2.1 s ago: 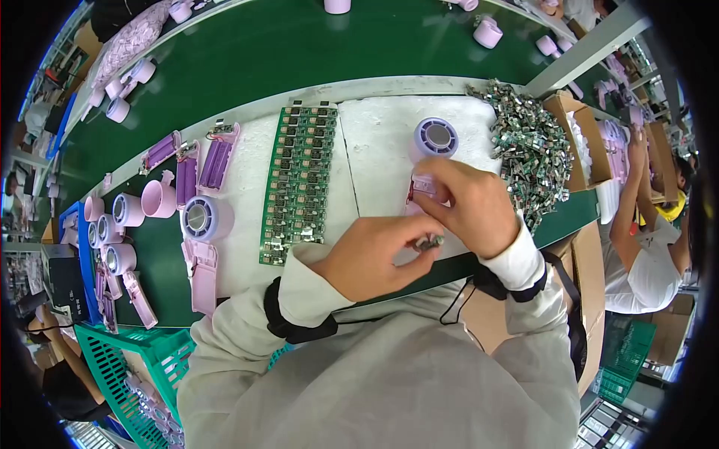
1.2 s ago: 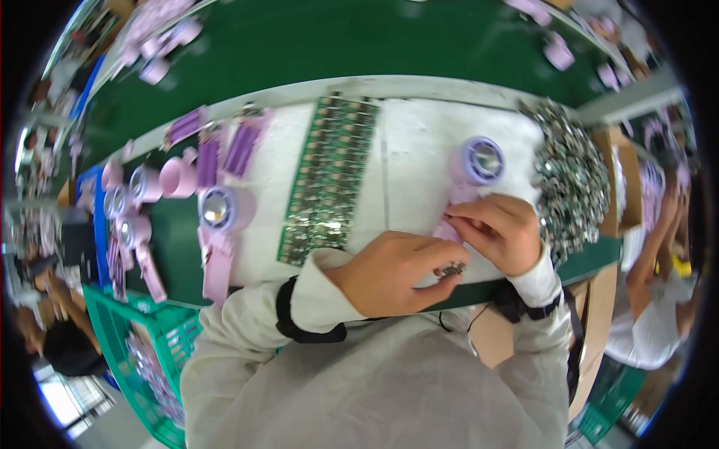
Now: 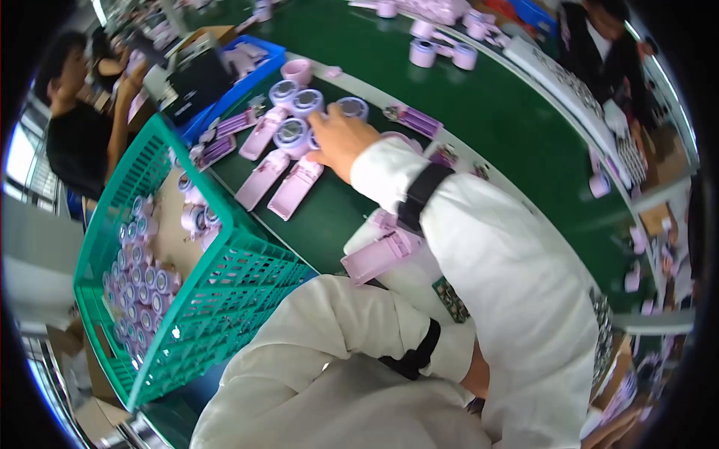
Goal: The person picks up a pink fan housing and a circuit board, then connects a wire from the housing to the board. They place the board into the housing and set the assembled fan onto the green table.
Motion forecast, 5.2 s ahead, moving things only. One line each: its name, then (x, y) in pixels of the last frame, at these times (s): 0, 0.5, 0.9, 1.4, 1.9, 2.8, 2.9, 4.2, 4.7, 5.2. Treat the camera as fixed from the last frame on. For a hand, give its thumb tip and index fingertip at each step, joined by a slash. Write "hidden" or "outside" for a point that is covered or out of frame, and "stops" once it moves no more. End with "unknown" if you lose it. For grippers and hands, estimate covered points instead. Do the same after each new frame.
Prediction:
pink fan housing with lavender head: (301, 180) (312, 162) stops
pink fan housing with lavender head: (391, 249) (401, 239) (407, 246) (407, 249) (399, 244) (525, 333) (525, 332) (528, 341) (525, 341) (531, 342)
small green circuit board: hidden hidden hidden hidden hidden hidden hidden hidden (512, 310) (510, 335)
left hand: (480, 388)/(479, 381) (492, 395)/(493, 386) (493, 392)/(495, 383) (495, 391)/(498, 383) (489, 393)/(506, 384) (503, 333)/(512, 320) (503, 328)/(510, 319) (507, 338)/(511, 333) (509, 321)/(537, 302) (502, 325)/(538, 313)
right hand: (308, 155)/(319, 119) (433, 237)/(443, 201) (447, 248)/(448, 208) (453, 252)/(453, 211) (425, 242)/(424, 197) (529, 346)/(556, 322) (528, 346)/(555, 321) (521, 349)/(526, 338) (520, 348)/(523, 340) (522, 351)/(529, 343)

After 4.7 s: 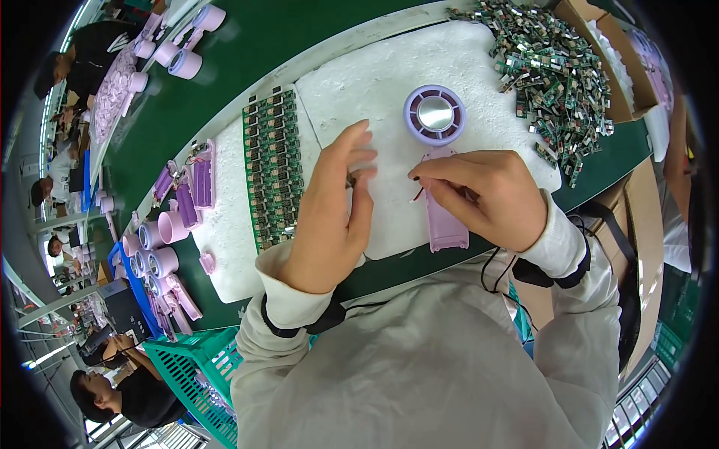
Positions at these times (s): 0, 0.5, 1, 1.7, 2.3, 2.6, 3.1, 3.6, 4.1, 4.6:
pink fan housing with lavender head: (440, 163) (448, 155) (448, 169) (444, 166) (449, 171) (454, 171) (449, 172) (452, 164) (447, 161) (445, 150)
small green circuit board: (352, 178) (395, 193) (398, 187) (409, 180) (420, 175) (422, 177) (413, 160) (420, 169) (426, 166) (433, 160)
left hand: (374, 183)/(367, 130) (384, 189)/(386, 135) (397, 194)/(395, 140) (399, 186)/(403, 155) (407, 188)/(418, 159) (415, 199)/(425, 164) (410, 177)/(410, 143) (414, 179)/(420, 149) (416, 184)/(421, 150) (420, 180)/(423, 143)
right hand: (436, 183)/(425, 174) (444, 182)/(435, 168) (442, 194)/(435, 178) (434, 188)/(431, 174) (448, 188)/(444, 175) (449, 188)/(443, 178) (464, 192)/(449, 178) (460, 186)/(448, 174) (458, 171)/(447, 157) (447, 178)/(444, 162)

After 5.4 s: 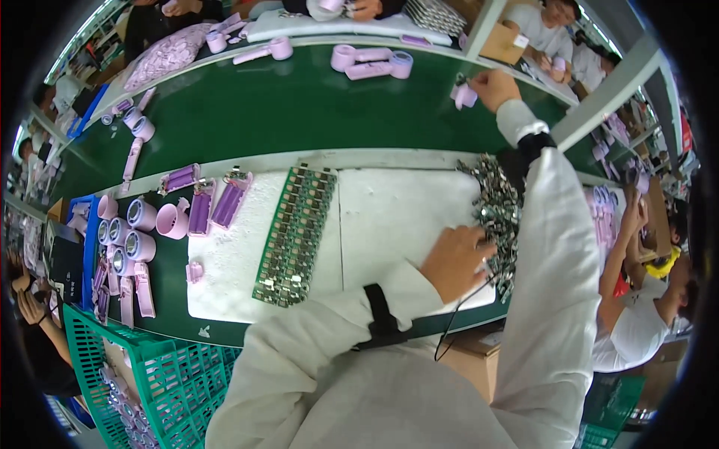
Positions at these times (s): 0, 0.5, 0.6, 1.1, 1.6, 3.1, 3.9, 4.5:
pink fan housing with lavender head: (465, 95) (445, 88) (441, 86) (423, 80) (423, 80) hidden hidden hidden
pink fan housing with lavender head: (382, 67) (411, 73) (396, 74) (433, 126) (509, 234) (407, 253) (417, 246) (407, 257)
small green circuit board: hidden hidden hidden hidden hidden (387, 283) (373, 252) (385, 255)
left hand: (484, 270)/(489, 254) (498, 261)/(505, 233) (493, 265)/(501, 242) (486, 279)/(493, 273) (475, 272)/(483, 266) (389, 293)/(394, 279) (372, 264)/(376, 242) (371, 264)/(381, 244)
right hand: (462, 84)/(467, 82) (409, 71)/(422, 56) (399, 68)/(412, 53) (465, 112)/(460, 69) (539, 206)/(554, 149) (398, 275)/(388, 261) (398, 252)/(402, 245) (399, 266)/(400, 255)

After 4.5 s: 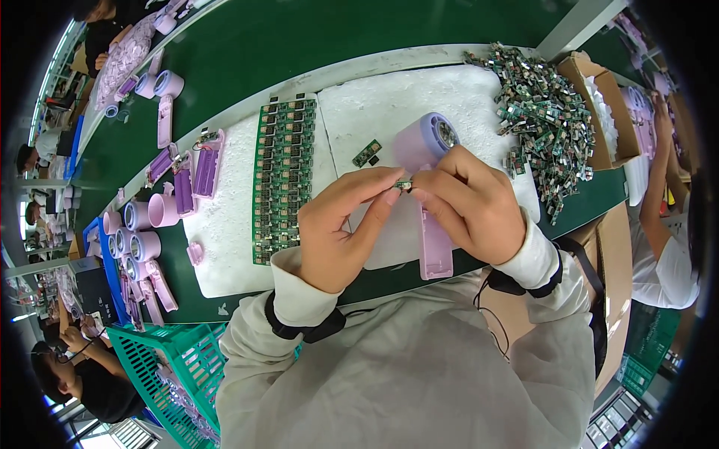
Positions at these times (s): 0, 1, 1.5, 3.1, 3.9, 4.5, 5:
pink fan housing with lavender head: (431, 189) (439, 209) (424, 185) (431, 179) (435, 180) (442, 178) (493, 98)
small green circuit board: (403, 185) (415, 204) (397, 188) (398, 185) (411, 190) (428, 191) (385, 65)
left hand: (386, 200)/(394, 172) (400, 216)/(412, 189) (395, 200)/(402, 178) (392, 193)/(396, 175) (402, 202)/(410, 176) (409, 210)/(423, 180) (396, 162)/(392, 125)
right hand: (424, 198)/(422, 183) (431, 206)/(438, 194) (429, 213)/(424, 193) (427, 216)/(409, 202) (434, 193)/(433, 182) (436, 205)/(437, 198) (507, 86)/(498, 74)

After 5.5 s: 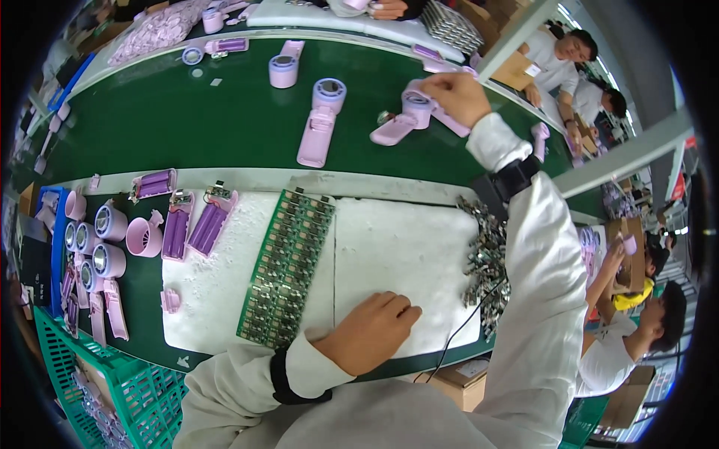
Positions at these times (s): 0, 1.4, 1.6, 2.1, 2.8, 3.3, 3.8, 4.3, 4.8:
pink fan housing with lavender head: (407, 116) (371, 124) (371, 124) (371, 124) (371, 124) hidden hidden hidden hidden
pink fan housing with lavender head: (321, 120) (461, 224) (530, 224) (435, 298) (397, 285) (388, 278) (399, 285) (400, 299) (411, 307)
small green circuit board: hidden hidden hidden (378, 327) (382, 327) (391, 319) (378, 301) (389, 311) (403, 313)
left hand: (402, 326)/(410, 311) (394, 336)/(407, 311) (385, 340)/(412, 323) (374, 334)/(386, 320) (378, 330)/(385, 310) (383, 332)/(392, 312) (373, 308)/(382, 287) (376, 319)/(391, 298) (389, 323)/(406, 306)
right hand: (422, 90)/(425, 88) (511, 264)/(527, 248) (534, 321)/(554, 300) (434, 344)/(449, 348) (399, 316)/(398, 297) (391, 300)/(392, 288) (399, 305)/(404, 298) (398, 319)/(403, 313) (409, 319)/(416, 313)

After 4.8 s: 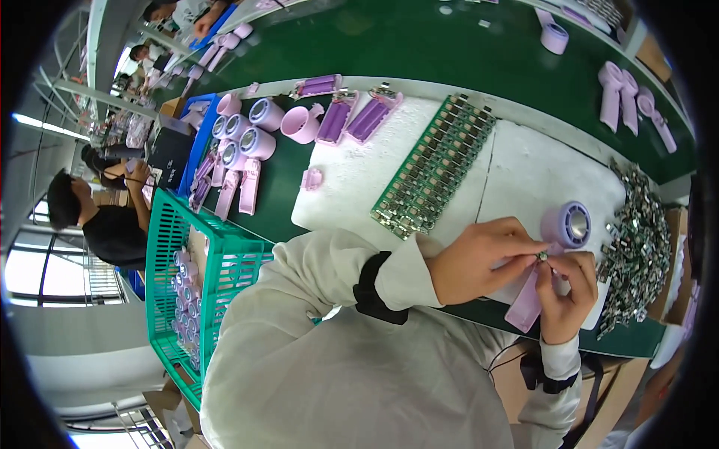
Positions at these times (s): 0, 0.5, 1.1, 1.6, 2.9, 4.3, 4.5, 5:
pink fan housing with lavender head: (548, 260) (548, 269) (550, 269) (558, 265) (555, 263) (606, 147) (605, 83) (616, 93)
small green circuit board: (541, 257) (539, 255) (537, 253) (532, 252) (537, 254) (590, 125) (603, 119) (631, 107)
left hand: (525, 263)/(547, 247) (525, 272)/(552, 250) (529, 258)/(541, 245) (522, 253)/(536, 239) (520, 257)/(539, 244) (543, 273)/(565, 231) (569, 306)/(594, 272) (579, 294)/(596, 275)
right hand: (543, 271)/(552, 265) (546, 269)/(552, 272) (541, 276)/(542, 262) (543, 266)/(550, 258) (547, 269)/(552, 258) (615, 142)/(620, 125) (607, 123)/(619, 107) (610, 140)/(613, 127)

